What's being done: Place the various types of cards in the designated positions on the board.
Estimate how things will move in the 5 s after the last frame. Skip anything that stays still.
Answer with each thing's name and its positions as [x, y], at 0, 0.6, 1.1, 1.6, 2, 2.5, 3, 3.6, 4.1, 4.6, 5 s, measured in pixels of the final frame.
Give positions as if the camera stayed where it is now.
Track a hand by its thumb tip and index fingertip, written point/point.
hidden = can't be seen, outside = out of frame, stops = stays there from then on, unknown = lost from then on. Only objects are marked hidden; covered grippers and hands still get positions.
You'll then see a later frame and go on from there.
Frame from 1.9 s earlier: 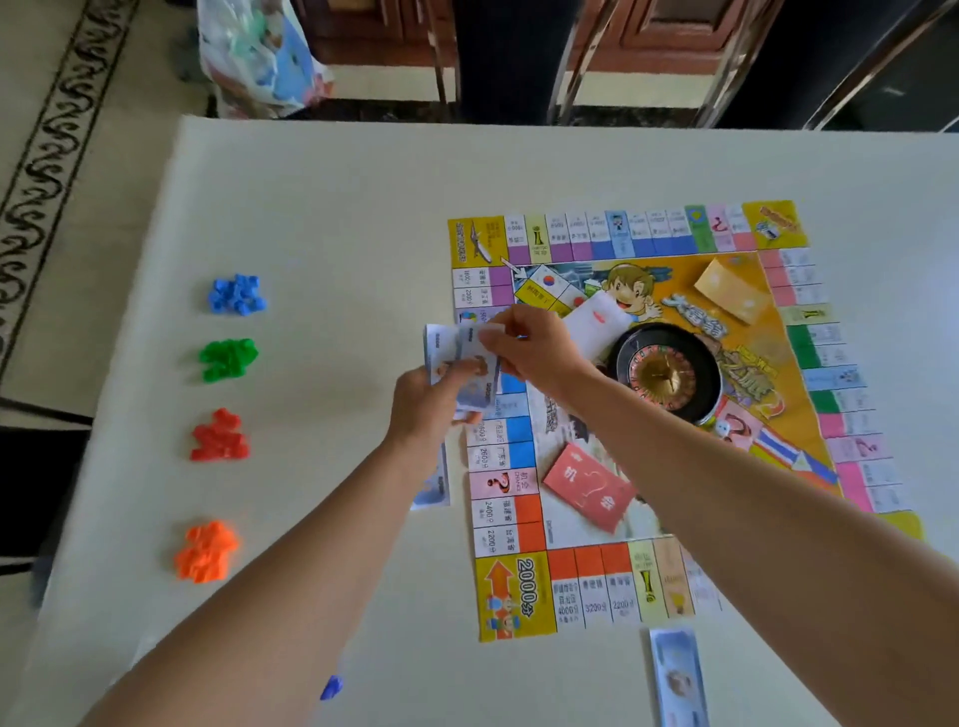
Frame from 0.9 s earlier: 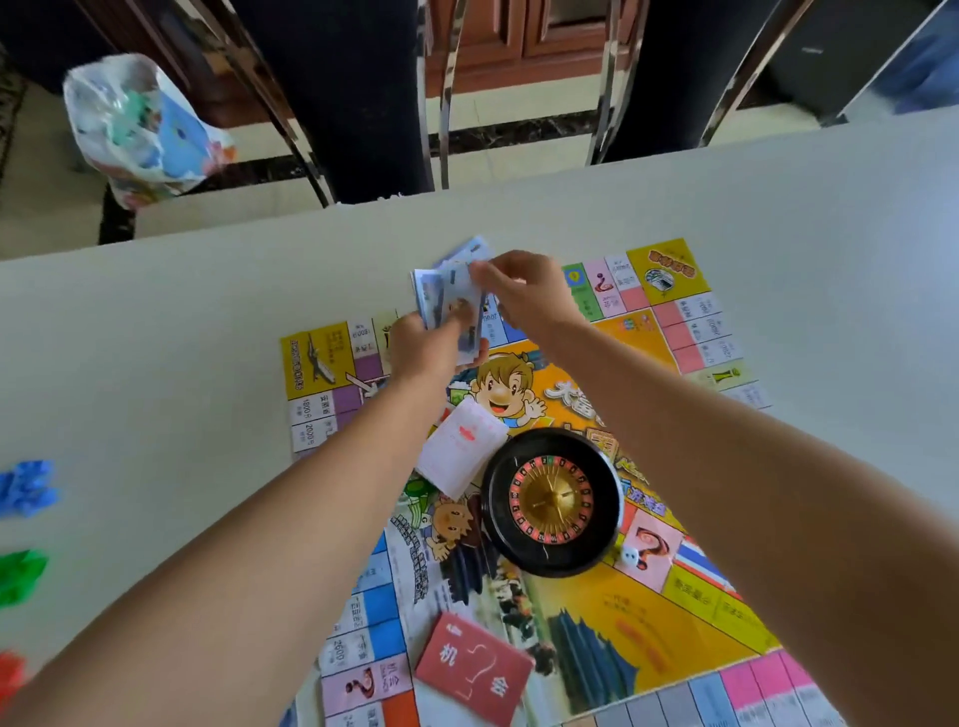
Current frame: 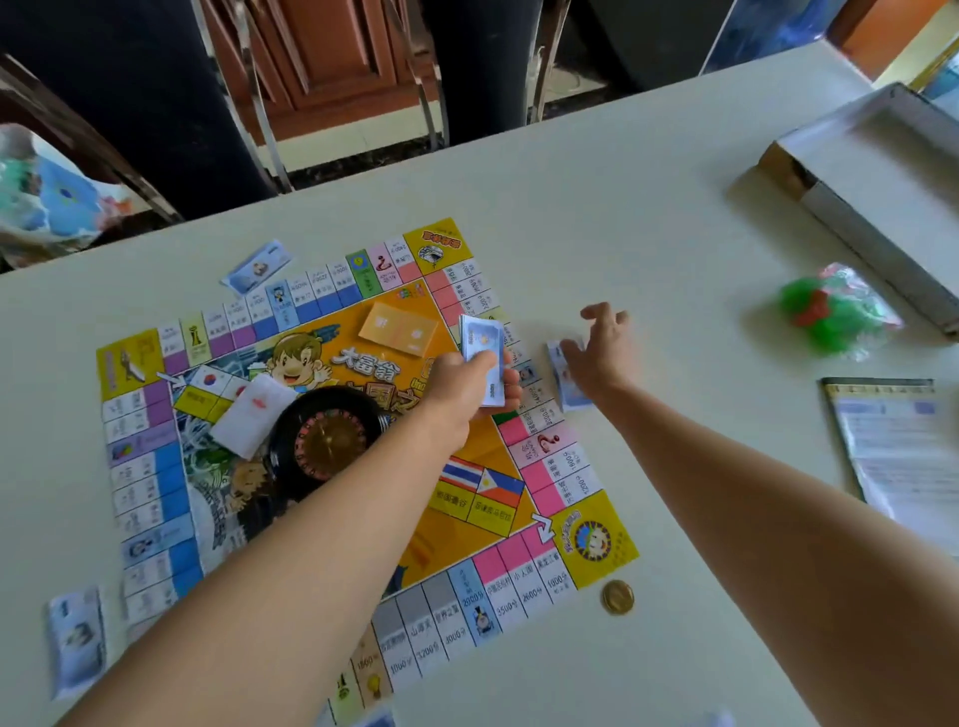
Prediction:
stack of blue play money: [482, 357] [425, 522] [444, 533] [439, 485] [428, 499] stops
left hand: [489, 360]/[509, 363] [393, 541]/[403, 533] [424, 554]/[421, 551] [432, 540]/[435, 501] [404, 561]/[419, 541] outside outside outside outside outside outside
right hand: [568, 340]/[581, 318] [449, 497]/[439, 495] [470, 509]/[469, 496] [455, 452]/[452, 431] [446, 479]/[444, 462] outside outside outside outside outside outside

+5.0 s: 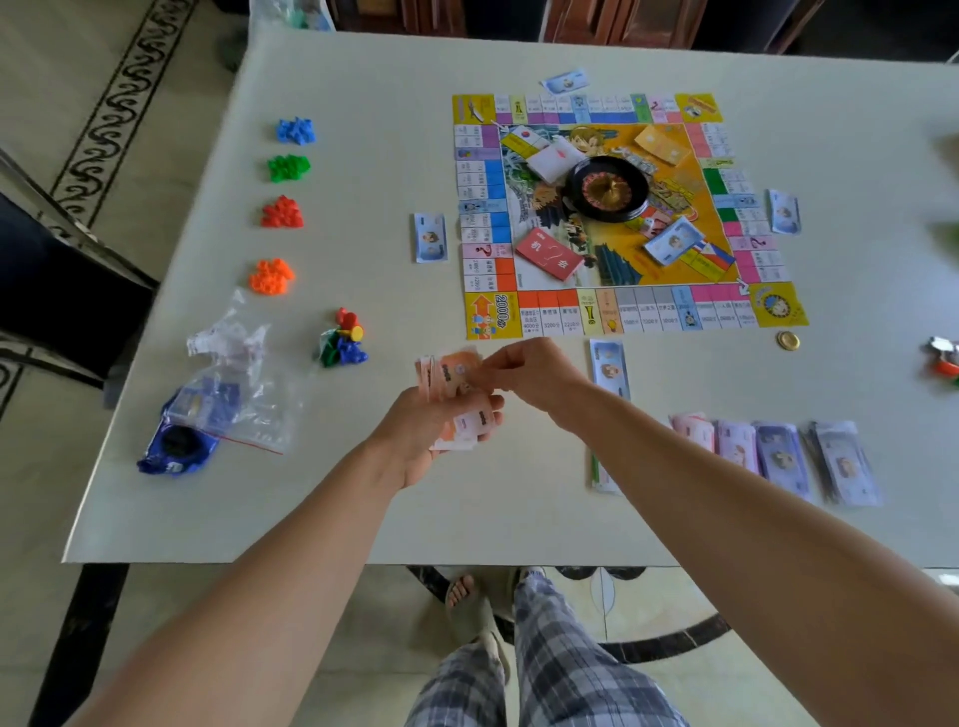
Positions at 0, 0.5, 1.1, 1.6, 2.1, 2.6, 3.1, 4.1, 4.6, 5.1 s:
stack of orange play money: [454, 400] [392, 298] [392, 236] [469, 169] [506, 59] [541, 92] [633, 116] [728, 195] [662, 233] [549, 321]
orange play banknote: hidden [432, 272] [436, 252] [438, 238] stops
orange play banknote: hidden hidden [437, 241] [489, 181] [556, 93] stops
orange play banknote: hidden hidden hidden hidden hidden hidden hidden hidden [674, 243] [604, 375]
left hand: [491, 401]/[492, 385] [409, 298]/[421, 287] [416, 232]/[417, 227] [485, 156]/[491, 169] [515, 60]/[525, 68] [559, 80]/[547, 92] [651, 110]/[644, 118] [760, 189]/[741, 194] [687, 229]/[680, 240] [565, 313]/[581, 325]
right hand: [468, 372]/[476, 375] [437, 268]/[436, 262] [425, 202]/[434, 204] [498, 160]/[502, 162] [577, 78]/[576, 80] [574, 58]/[576, 76] [650, 112]/[654, 115] [771, 165]/[760, 181] [697, 224]/[693, 236] [621, 346]/[620, 346]

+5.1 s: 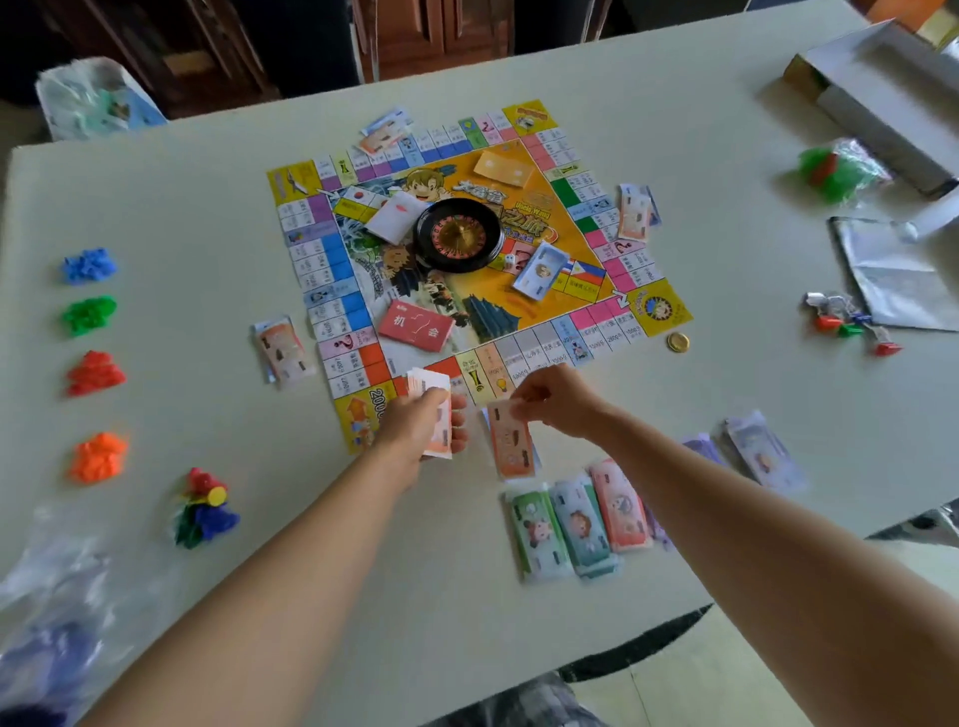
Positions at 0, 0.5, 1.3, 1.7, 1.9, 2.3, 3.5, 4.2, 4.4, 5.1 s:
stack of orange play money: [432, 411] [451, 449] [415, 458] [511, 314] [540, 307] [543, 324] [536, 274] [544, 276] stops
left hand: [444, 400]/[465, 407] [465, 438]/[474, 461] [396, 470]/[390, 467] [508, 320]/[501, 323] [518, 313]/[517, 314] [520, 334]/[520, 332] [515, 322]/[519, 303] [553, 547]/[500, 519] [554, 552]/[501, 520] [548, 560]/[502, 531]
right hand: [516, 409]/[516, 407] [467, 427]/[454, 412] [442, 443]/[440, 439] [531, 302]/[532, 306] [556, 303]/[559, 305] [559, 318]/[555, 315] [546, 269]/[533, 264] [550, 507]/[544, 476] [536, 530]/[539, 477] [547, 511]/[544, 493]

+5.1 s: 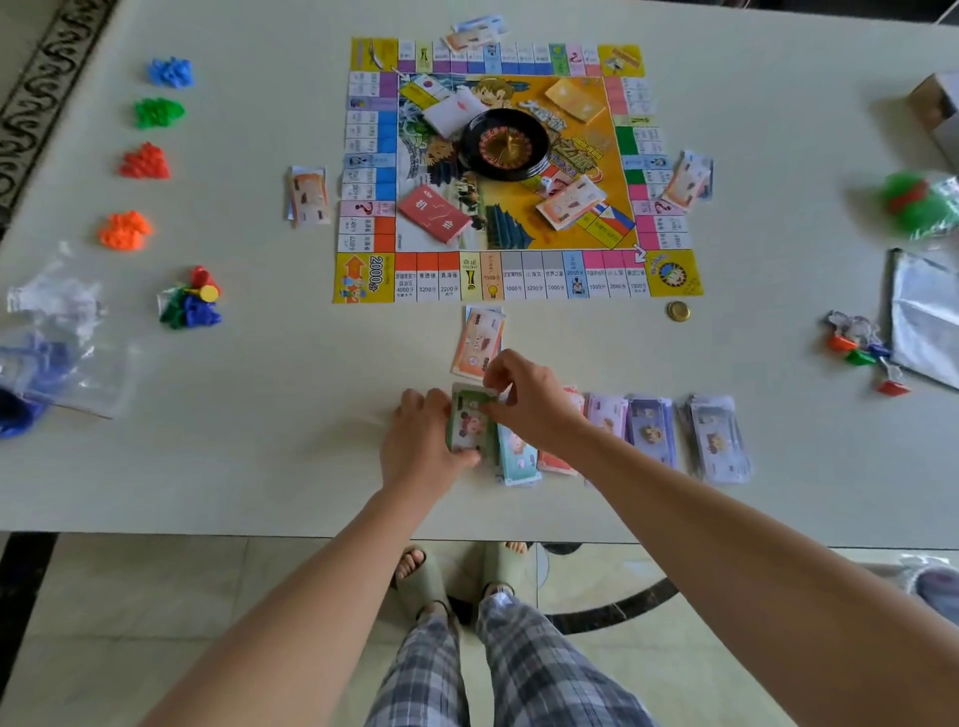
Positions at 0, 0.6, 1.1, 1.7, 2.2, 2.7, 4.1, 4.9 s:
stack of green play money: [470, 420] [436, 409] [415, 422] [405, 431] [397, 432] [370, 437] [323, 511] [329, 535]
left hand: [474, 452]/[443, 414] [434, 406]/[431, 409] [420, 419]/[414, 424] [406, 427]/[406, 429] [401, 429]/[396, 435] [374, 434]/[369, 443] [320, 504]/[315, 518] [329, 529]/[350, 523]
right hand: [488, 406]/[490, 387] [504, 421]/[502, 387] [447, 442]/[473, 382] [438, 444]/[494, 395] [459, 445]/[477, 392] [414, 450]/[444, 390] [404, 521]/[394, 447] [436, 522]/[397, 474]

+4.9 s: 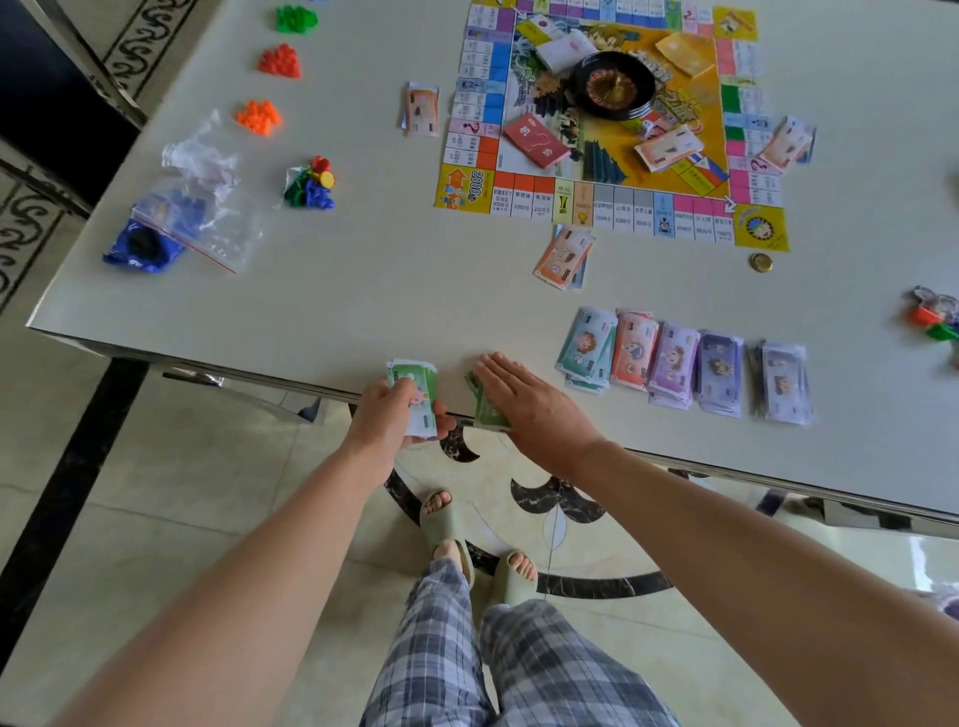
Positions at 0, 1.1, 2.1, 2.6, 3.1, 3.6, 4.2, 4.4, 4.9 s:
stack of green play money: [414, 397] [472, 284] [531, 217] [446, 137] [365, 89] [471, 50] outside outside outside
green play banknote: hidden hidden hidden [488, 141] [425, 125] stops
green play banknote: hidden hidden hidden hidden hidden [487, 65] outside outside outside
left hand: [413, 394]/[432, 392] [497, 288]/[495, 271] [548, 215]/[542, 202] [456, 144]/[462, 129] [378, 93]/[377, 77] [473, 50]/[483, 50] outside outside outside
right hand: [506, 410]/[478, 358] [496, 269]/[511, 280] [588, 216]/[594, 209] [503, 128]/[507, 131] [434, 106]/[447, 93] [498, 40]/[502, 41] outside outside outside

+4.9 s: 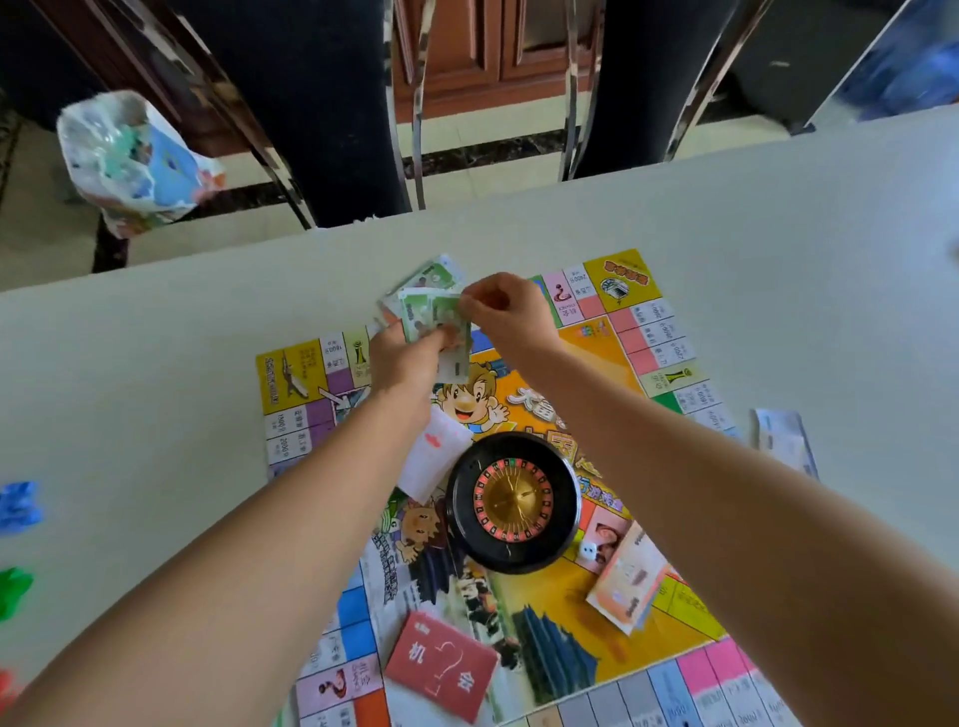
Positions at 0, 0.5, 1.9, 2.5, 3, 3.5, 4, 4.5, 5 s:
stack of green play money: [435, 327] [691, 401] outside outside outside [656, 593] [654, 578] [645, 604] [645, 604]
green play banknote: hidden [738, 411] [821, 501] stops
left hand: [455, 328]/[446, 322] [693, 392]/[691, 415] outside outside outside [637, 668]/[644, 630] [651, 648]/[644, 588] outside outside
right hand: [461, 299]/[464, 299] [744, 371]/[735, 373] outside outside outside [678, 547]/[674, 534] [668, 533]/[666, 512] [658, 605]/[637, 595] outside

